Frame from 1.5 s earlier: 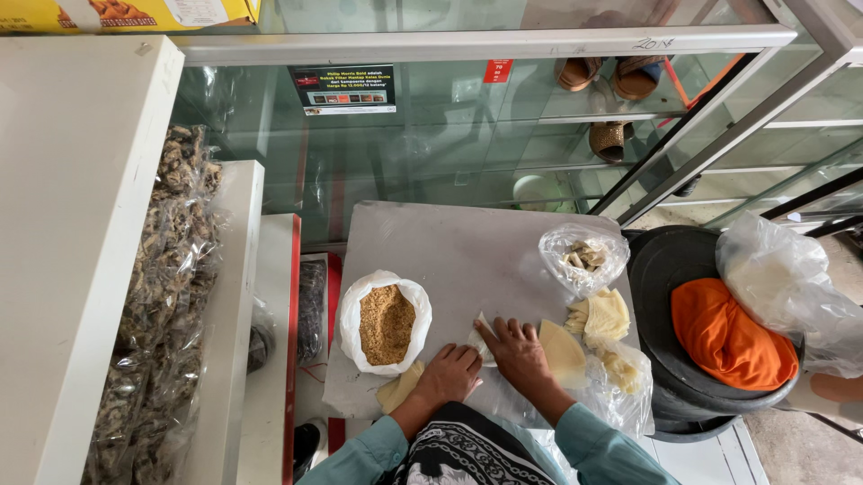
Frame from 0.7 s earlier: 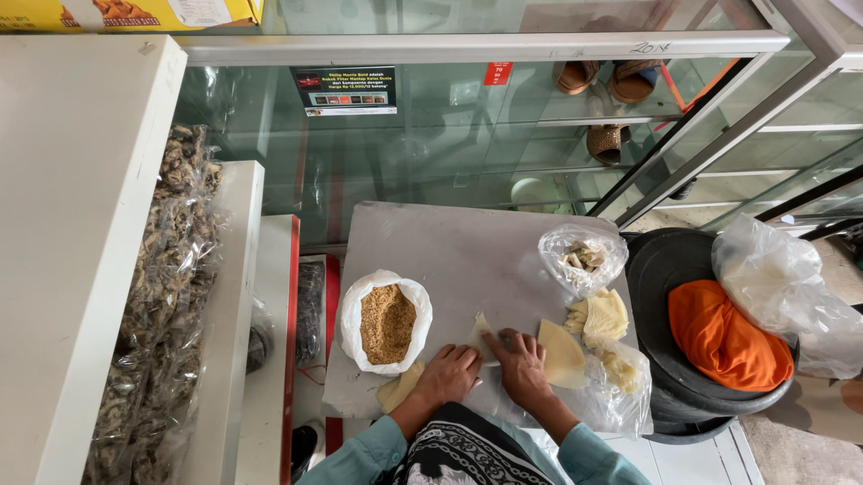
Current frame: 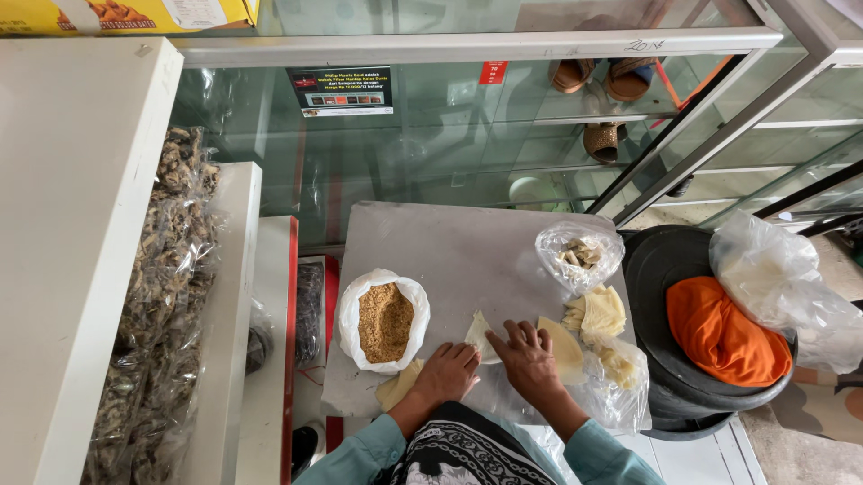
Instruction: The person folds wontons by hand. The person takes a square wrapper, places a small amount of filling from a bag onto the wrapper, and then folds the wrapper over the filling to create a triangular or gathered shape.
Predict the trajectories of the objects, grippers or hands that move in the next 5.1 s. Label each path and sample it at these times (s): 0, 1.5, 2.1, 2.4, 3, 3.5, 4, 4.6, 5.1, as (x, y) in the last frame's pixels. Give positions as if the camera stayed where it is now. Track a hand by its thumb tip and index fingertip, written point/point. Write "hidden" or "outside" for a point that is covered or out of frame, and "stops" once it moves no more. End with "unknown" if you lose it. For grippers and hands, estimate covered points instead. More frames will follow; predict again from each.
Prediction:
pinch of brown filling: hidden (398, 335) (481, 344) stops
left hand: (476, 382)/(478, 355) (473, 372)/(478, 350) (475, 385)/(477, 355) (477, 382)/(477, 356) (476, 383)/(477, 356) (476, 384)/(477, 356) (477, 384)/(477, 358) (456, 359)/(452, 345) (461, 350)/(454, 344)
right hand: (513, 355)/(492, 333) (392, 335)/(397, 333) (483, 343)/(484, 338) (496, 362)/(484, 342) (514, 377)/(497, 347) (519, 383)/(505, 350) (540, 366)/(518, 352) (502, 366)/(506, 351) (509, 366)/(504, 351)

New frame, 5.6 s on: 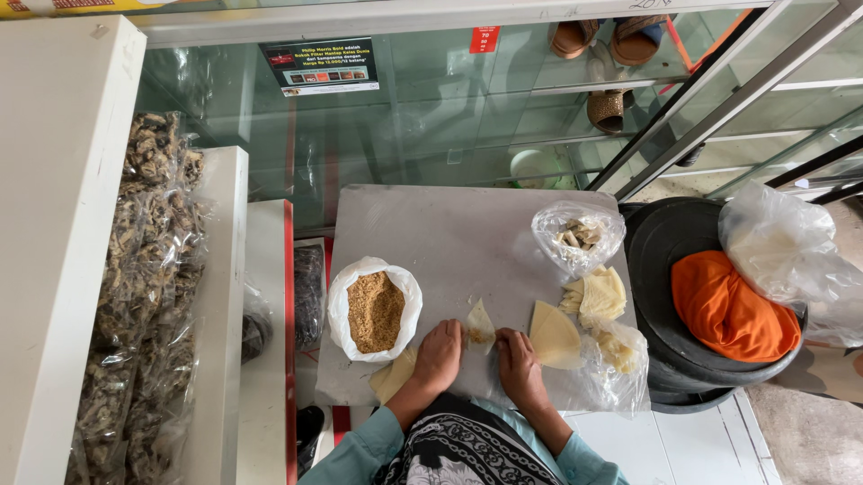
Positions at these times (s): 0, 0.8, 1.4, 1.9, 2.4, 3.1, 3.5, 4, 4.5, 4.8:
left hand: (455, 340)/(456, 331) (459, 334)/(457, 328) (464, 335)/(469, 319) (467, 341)/(471, 325) (464, 334)/(468, 324) (468, 340)/(471, 330) (470, 327)/(472, 318) stops
right hand: (504, 342)/(501, 333) (494, 348)/(490, 337) (489, 346)/(483, 333) (483, 347)/(481, 331) (486, 352)/(478, 336) (482, 347)/(480, 333) (486, 334)/(482, 324) (480, 340)/(483, 328) (488, 328)/(488, 318) (485, 330)/(486, 326)

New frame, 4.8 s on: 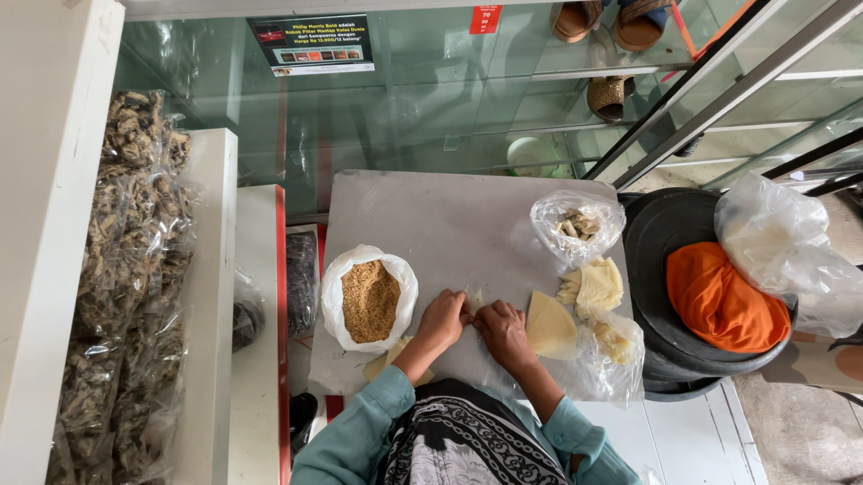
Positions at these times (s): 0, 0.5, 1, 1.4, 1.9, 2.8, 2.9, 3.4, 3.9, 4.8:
left hand: (467, 315)/(462, 310) (464, 314)/(464, 311) (459, 314)/(463, 307) (467, 307)/(463, 305) (463, 308)/(466, 302) (453, 300)/(456, 292) (453, 301)/(456, 292) (449, 302)/(452, 294) (457, 296)/(462, 294) (454, 297)/(459, 305)
right hand: (477, 323)/(478, 318) (476, 321)/(476, 315) (478, 319)/(476, 312) (479, 313)/(477, 303) (485, 318)/(479, 300) (489, 341)/(478, 311) (488, 327)/(478, 296) (477, 301)/(478, 283) (466, 310)/(469, 293) (485, 313)/(483, 307)

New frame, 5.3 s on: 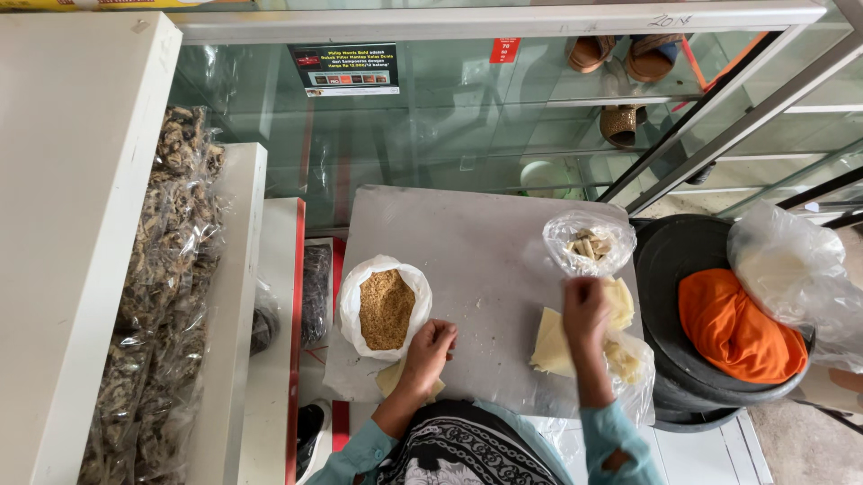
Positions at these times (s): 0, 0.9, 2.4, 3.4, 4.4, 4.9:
thin translucent triangular wrapper: hidden hidden (564, 352) (514, 389) stops
left hand: (454, 329)/(455, 336) (479, 361)/(471, 353) (478, 366)/(472, 358) (479, 346)/(480, 341) (465, 319)/(468, 304) (471, 333)/(459, 324)
right hand: (569, 280)/(578, 284) (558, 353)/(563, 352) (565, 348)/(570, 345) (508, 346)/(507, 337) (490, 334)/(493, 322) (494, 330)/(492, 319)

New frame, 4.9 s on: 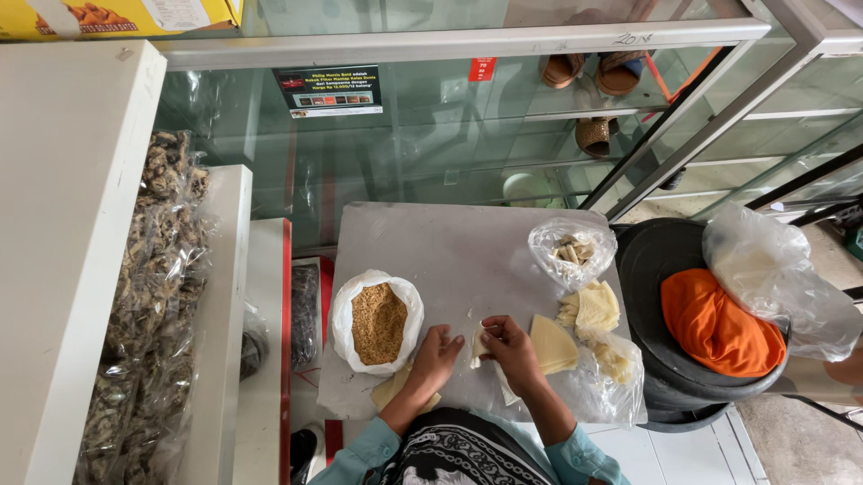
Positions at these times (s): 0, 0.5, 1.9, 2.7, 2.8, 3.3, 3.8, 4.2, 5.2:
pale triangular wrapper: (479, 345) (456, 338) (455, 311) (455, 347) (456, 345) (458, 359) (492, 231) (468, 240) (470, 229)
pale triangular wrapper: (479, 348) (456, 341) (456, 314) (454, 350) (454, 352) (456, 368) (450, 368) (441, 373) (455, 354)
left hand: (463, 339)/(451, 331) (457, 337)/(456, 333) (449, 314)/(449, 301) (448, 357)/(454, 343) (450, 357)/(455, 346) (451, 355)/(449, 358) (444, 358)/(441, 361) (438, 369)/(434, 370) (448, 350)/(446, 353)
right hand: (485, 336)/(483, 325) (500, 347)/(502, 331) (475, 350)/(478, 328) (466, 359)/(470, 347) (466, 358)/(468, 347) (464, 358)/(462, 352) (494, 250)/(493, 241) (472, 253)/(468, 245) (462, 253)/(460, 237)

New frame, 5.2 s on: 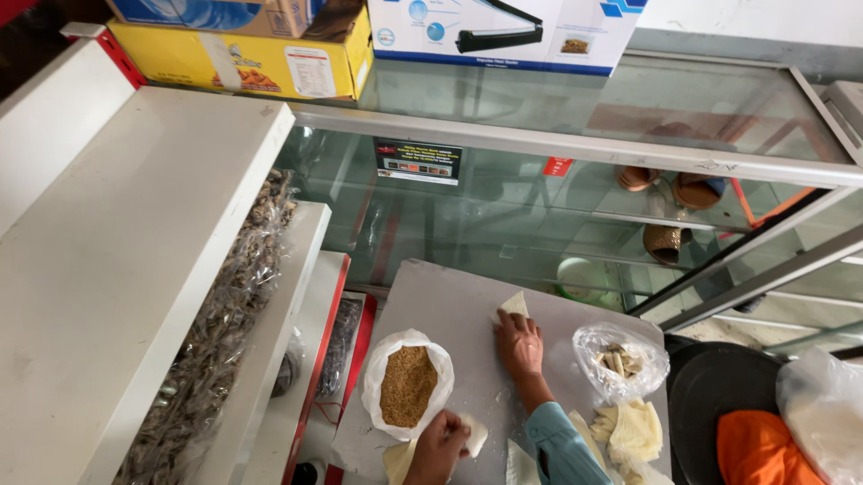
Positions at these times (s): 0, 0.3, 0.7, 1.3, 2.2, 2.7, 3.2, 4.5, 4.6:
pale triangular wrapper: (473, 434) (506, 368) (504, 320) (507, 317) (506, 317) (506, 315) (504, 322) hidden hidden
thin translucent triangular wrapper: (520, 465) (520, 465) (520, 465) (520, 465) (520, 465) (520, 465) (508, 482) (507, 333) (507, 334)
left hand: (467, 428)/(464, 430) (489, 361)/(489, 363) (492, 325)/(487, 324) (493, 319)/(487, 318) (490, 325)/(486, 320) (497, 336)/(492, 328) (505, 464)/(502, 448) (497, 330)/(490, 317) (497, 340)/(489, 324)
right hand: (501, 329)/(502, 313) (540, 355)/(511, 357) (520, 326)/(519, 321) (518, 324)/(523, 320) (519, 326)/(523, 323) (544, 337)/(544, 335) (520, 465)/(523, 458) (519, 338)/(524, 334) (517, 339)/(523, 337)

